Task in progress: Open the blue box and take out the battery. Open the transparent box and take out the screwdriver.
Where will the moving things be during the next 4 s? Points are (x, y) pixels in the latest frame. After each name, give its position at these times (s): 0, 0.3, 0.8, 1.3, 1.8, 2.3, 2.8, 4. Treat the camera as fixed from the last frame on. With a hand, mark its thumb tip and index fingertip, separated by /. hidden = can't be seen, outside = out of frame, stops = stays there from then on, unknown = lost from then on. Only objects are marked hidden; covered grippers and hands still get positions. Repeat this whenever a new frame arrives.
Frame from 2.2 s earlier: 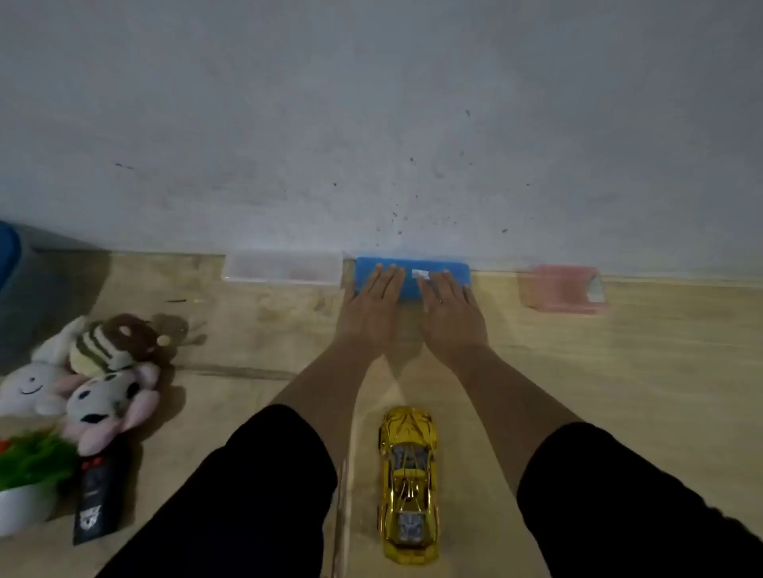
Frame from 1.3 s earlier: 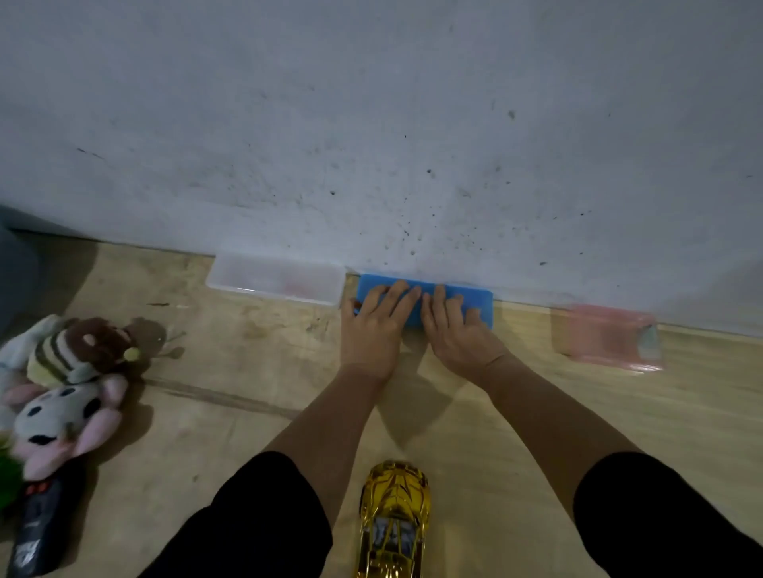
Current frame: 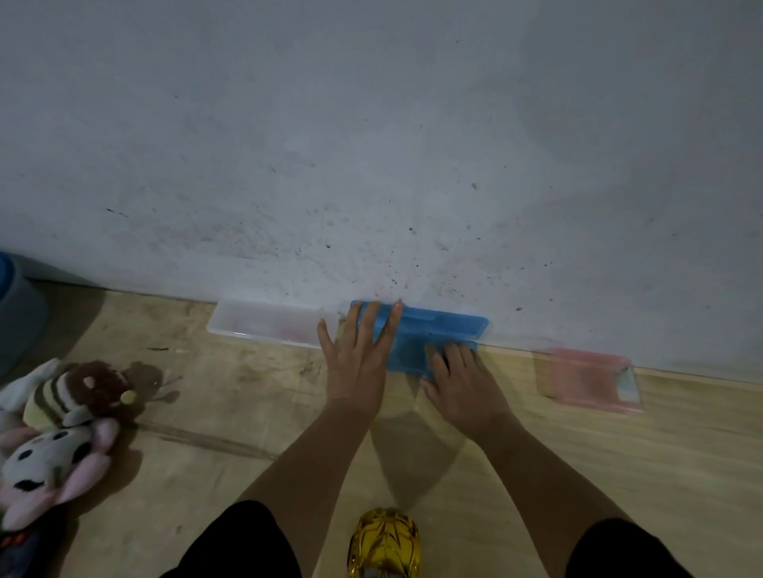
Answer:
left hand: (367, 364)/(391, 300) (364, 369)/(388, 304) (366, 377)/(385, 309) (375, 365)/(391, 300) (400, 384)/(399, 333) (389, 394)/(398, 332) (385, 399)/(391, 329) (248, 347)/(257, 298)
right hand: (424, 381)/(438, 348) (420, 384)/(432, 344) (404, 375)/(417, 327) (429, 374)/(442, 316) (418, 391)/(433, 332) (401, 406)/(412, 382) (400, 384)/(414, 373) (302, 369)/(293, 321)

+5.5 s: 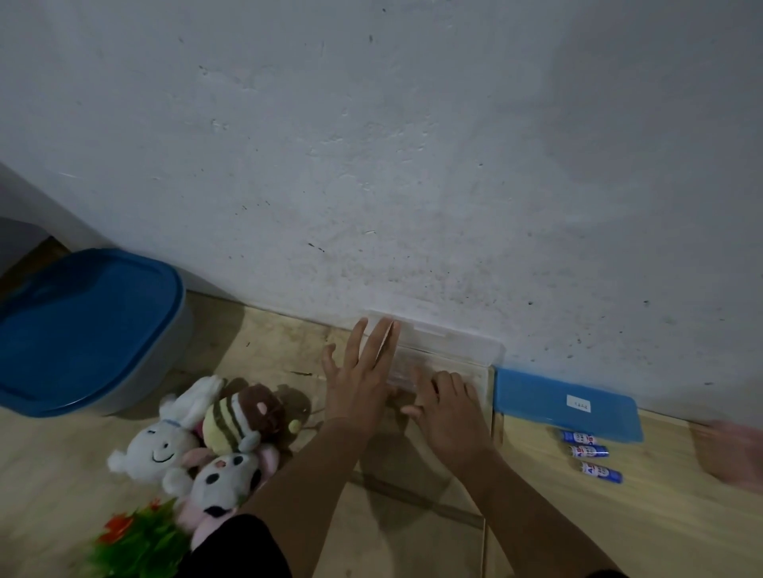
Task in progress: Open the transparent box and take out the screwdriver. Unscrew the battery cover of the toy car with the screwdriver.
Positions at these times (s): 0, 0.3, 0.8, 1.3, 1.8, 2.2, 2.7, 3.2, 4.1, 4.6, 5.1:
red and clear screwdriver: hidden hidden (470, 379) outside outside outside outside hidden hidden hidden outside
left hand: (382, 380)/(386, 323) (381, 382)/(385, 323) (424, 412)/(409, 330) outside/(608, 529) outside outside outside/(574, 572) outside/(586, 550) outside outside outside
right hand: (401, 403)/(413, 365) (400, 411)/(416, 375) (453, 399)/(463, 353) outside/(682, 542) outside outside outside outside outside outside outside

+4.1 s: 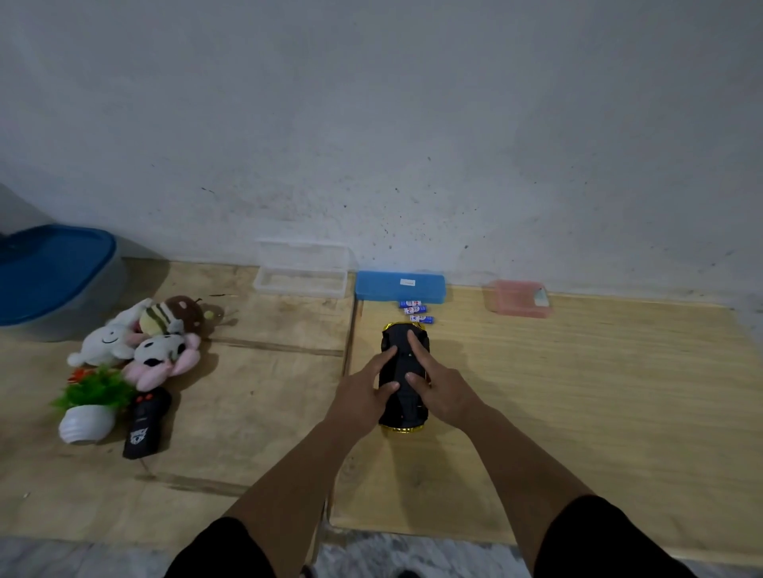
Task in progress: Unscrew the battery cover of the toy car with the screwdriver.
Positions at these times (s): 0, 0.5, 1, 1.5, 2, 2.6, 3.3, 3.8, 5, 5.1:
red and clear screwdriver: hidden hidden (457, 407) (450, 368) (444, 333) (436, 337) (421, 343) (423, 344) (420, 336) (420, 336)
gold toy car: (404, 377) (401, 382) (389, 394) (393, 397) (404, 386) (403, 386) (402, 390) (398, 393) (403, 388) (403, 388)
left hand: (396, 377)/(392, 342) (402, 401)/(392, 356) (399, 411)/(388, 367) (403, 413)/(390, 369) (412, 407)/(395, 359) (410, 409)/(393, 360) (409, 412)/(391, 365) stops
right hand: (405, 370)/(411, 328) (402, 376)/(411, 334) (438, 409)/(457, 357) (447, 373)/(452, 322) (456, 306)/(477, 275) (442, 310)/(450, 275) (413, 320)/(404, 304) (416, 315)/(410, 290) (414, 308)/(405, 280) (408, 313)/(400, 290)

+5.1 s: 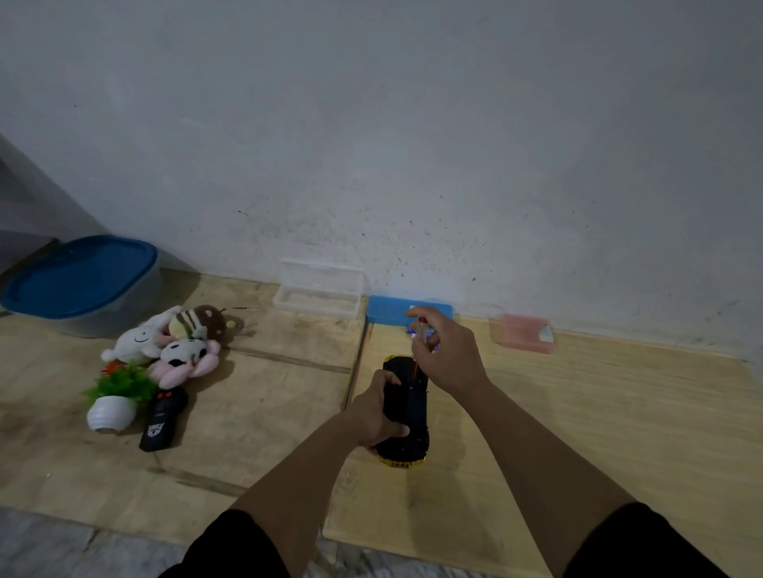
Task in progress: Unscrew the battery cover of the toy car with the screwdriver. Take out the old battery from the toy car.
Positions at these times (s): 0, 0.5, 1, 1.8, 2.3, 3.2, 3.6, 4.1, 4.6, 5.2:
red and clear screwdriver: (418, 352) (419, 351) (417, 349) (452, 437) (452, 467) stops
gold toy car: (405, 411) (403, 408) (404, 408) (396, 409) (399, 411) (390, 396) (393, 398) (396, 398) (398, 404) (421, 406)
black battery cover: (408, 410) (408, 410) (408, 410) (408, 410) (408, 410) (390, 393) (394, 394) (398, 393) (403, 399) (490, 429)
left hand: (406, 429)/(396, 386) (405, 426)/(395, 384) (408, 426)/(399, 382) (402, 428)/(390, 368) (405, 431)/(389, 369) (397, 415)/(381, 348) (401, 415)/(383, 350) (399, 416)/(392, 371) (400, 423)/(395, 362) (424, 426)/(413, 362)
right hand: (411, 332)/(406, 311) (407, 331)/(406, 306) (411, 327)/(403, 298) (439, 431)/(451, 399) (409, 395)/(405, 368) (394, 392)/(394, 357) (396, 393)/(394, 371) (402, 390)/(402, 366) (407, 396)/(400, 379) (501, 426)/(488, 406)

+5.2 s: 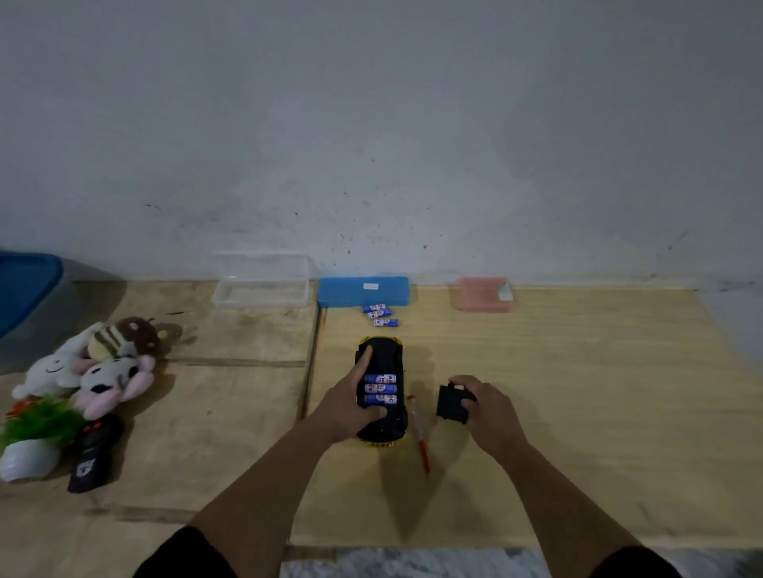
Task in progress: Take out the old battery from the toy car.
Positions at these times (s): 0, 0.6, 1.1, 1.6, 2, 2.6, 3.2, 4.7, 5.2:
gold toy car: (381, 391) (380, 359) (383, 377) (373, 356) (367, 349) (369, 363) (370, 363) (372, 365) (363, 360)
black battery cover: (454, 403) (445, 424) stops
blue AA battery: (380, 379) (380, 379) (380, 379) (380, 379) (349, 348) hidden hidden hidden hidden
blue AA battery: (380, 389) (380, 389) (380, 389) (380, 389) (380, 389) (380, 389) (380, 389) (378, 350) (393, 348)
blue AA battery: (380, 399) (380, 399) (380, 399) (380, 399) (380, 399) (380, 399) (380, 399) hidden (350, 364)
left hand: (386, 411)/(368, 345) (391, 369)/(354, 326) (379, 404)/(368, 322) (369, 383)/(352, 315) (360, 379)/(343, 308) (367, 396)/(347, 321) (364, 393)/(341, 319) (377, 396)/(351, 320) (360, 389)/(332, 317)
right hand: (467, 397)/(452, 378) (401, 375)/(391, 346) (407, 369)/(383, 354) (383, 340)/(371, 325) (366, 335)/(355, 328) (354, 347)/(362, 347) (373, 348)/(367, 329) (359, 346)/(375, 342) (360, 333)/(371, 324)

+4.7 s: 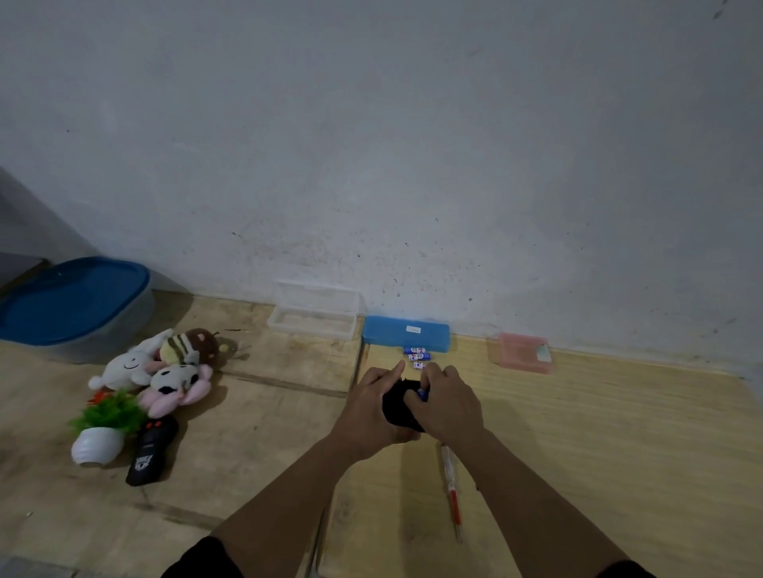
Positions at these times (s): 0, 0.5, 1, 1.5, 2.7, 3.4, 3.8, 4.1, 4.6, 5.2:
gold toy car: (417, 405) (409, 399) (409, 397) (412, 407) (400, 367) (393, 361) (389, 365) (382, 378) (381, 436) (376, 463)
blue AA battery: (422, 392) (437, 391) (439, 401) hidden hidden hidden hidden hidden hidden hidden
blue AA battery: hidden (415, 401) (416, 395) (423, 408) (439, 401) (434, 411) (431, 416) (426, 423) (424, 476) (436, 464)
left hand: (420, 436)/(401, 360) (404, 427)/(384, 355) (405, 425)/(386, 353) (409, 438)/(391, 362) (395, 389)/(369, 318) (386, 324)/(359, 298) (375, 319)/(355, 301) (388, 332)/(370, 305) (397, 406)/(374, 373) (398, 414)/(380, 386)
right hand: (408, 385)/(423, 384) (412, 373)/(422, 366) (407, 394)/(416, 380) (405, 393)/(425, 390) (411, 390)/(419, 351) (405, 413)/(408, 362) (398, 412)/(410, 362) (392, 422)/(398, 370) (387, 480)/(395, 428) (399, 471)/(413, 420)

